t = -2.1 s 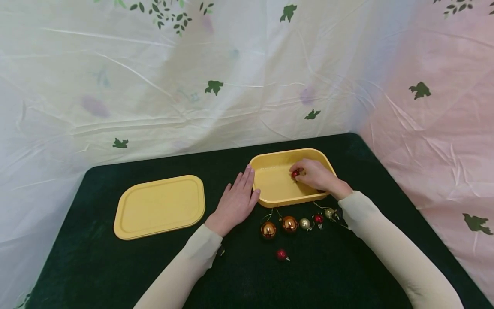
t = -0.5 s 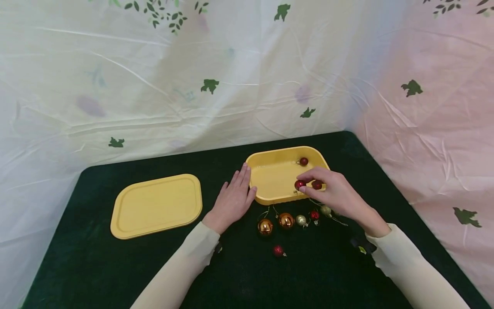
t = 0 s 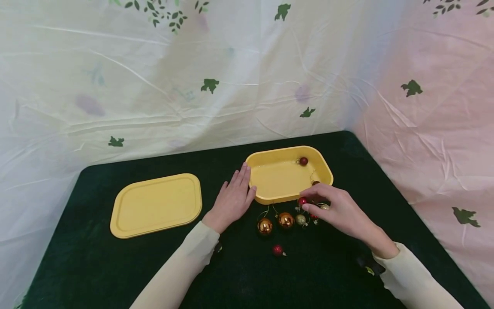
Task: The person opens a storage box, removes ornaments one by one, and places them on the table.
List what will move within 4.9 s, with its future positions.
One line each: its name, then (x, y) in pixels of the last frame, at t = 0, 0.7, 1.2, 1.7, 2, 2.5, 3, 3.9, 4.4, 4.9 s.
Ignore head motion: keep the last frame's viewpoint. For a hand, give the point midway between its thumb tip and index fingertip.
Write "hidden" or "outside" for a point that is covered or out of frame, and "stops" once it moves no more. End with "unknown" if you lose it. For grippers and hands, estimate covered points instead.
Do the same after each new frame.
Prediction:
small red ball ornament: (303, 202) (298, 230) (295, 241) (294, 243) (292, 241) (295, 238) stops
right hand: (303, 203) (298, 229) (294, 241) (293, 244) (294, 242) (313, 205) (309, 171) (299, 161) (295, 164) (293, 165)

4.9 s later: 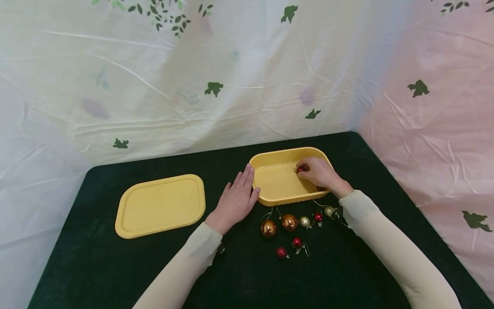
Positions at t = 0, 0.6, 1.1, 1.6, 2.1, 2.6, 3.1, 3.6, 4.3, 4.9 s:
small red ball ornament: (304, 167) (301, 167) (312, 181) (321, 191) (326, 202) (328, 220) (325, 234) (321, 242) (318, 247) (318, 249)
right hand: (298, 171) (299, 168) (310, 181) (319, 190) (325, 201) (327, 218) (324, 234) (320, 243) stops

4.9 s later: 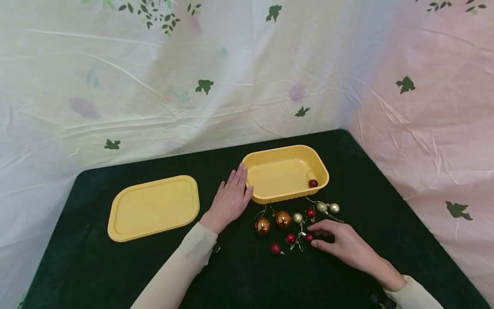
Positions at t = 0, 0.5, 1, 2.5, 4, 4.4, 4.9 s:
small dark red ball ornament: (313, 183) (313, 183) (313, 183) (313, 183) (297, 176) (277, 182) (260, 202)
right hand: (311, 235) (326, 198) (327, 173) (323, 175) stops

